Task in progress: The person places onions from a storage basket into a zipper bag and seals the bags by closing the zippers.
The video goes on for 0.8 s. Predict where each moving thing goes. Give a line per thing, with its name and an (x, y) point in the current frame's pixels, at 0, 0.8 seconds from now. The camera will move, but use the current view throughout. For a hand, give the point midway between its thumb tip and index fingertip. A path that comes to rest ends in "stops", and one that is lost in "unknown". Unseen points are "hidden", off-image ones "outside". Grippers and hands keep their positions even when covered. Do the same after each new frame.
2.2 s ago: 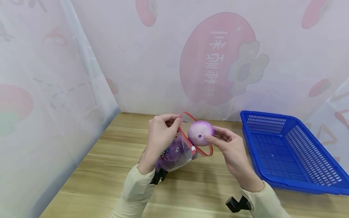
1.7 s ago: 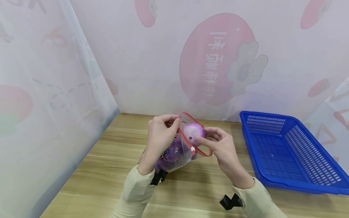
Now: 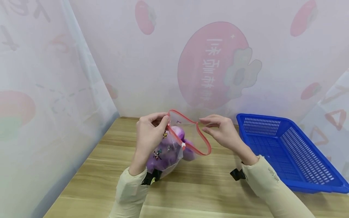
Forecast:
clear zipper bag with red zip: (173, 147) (180, 140)

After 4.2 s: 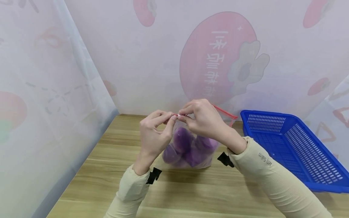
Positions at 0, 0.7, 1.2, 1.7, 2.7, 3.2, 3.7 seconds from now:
clear zipper bag with red zip: (190, 142) (190, 144) (190, 144) (185, 140) (173, 137) stops
left hand: (171, 116) (173, 119) (171, 116) (162, 112) (142, 105) stops
right hand: (173, 117) (174, 121) (177, 119) (186, 118) (207, 123) (212, 123) (214, 121)

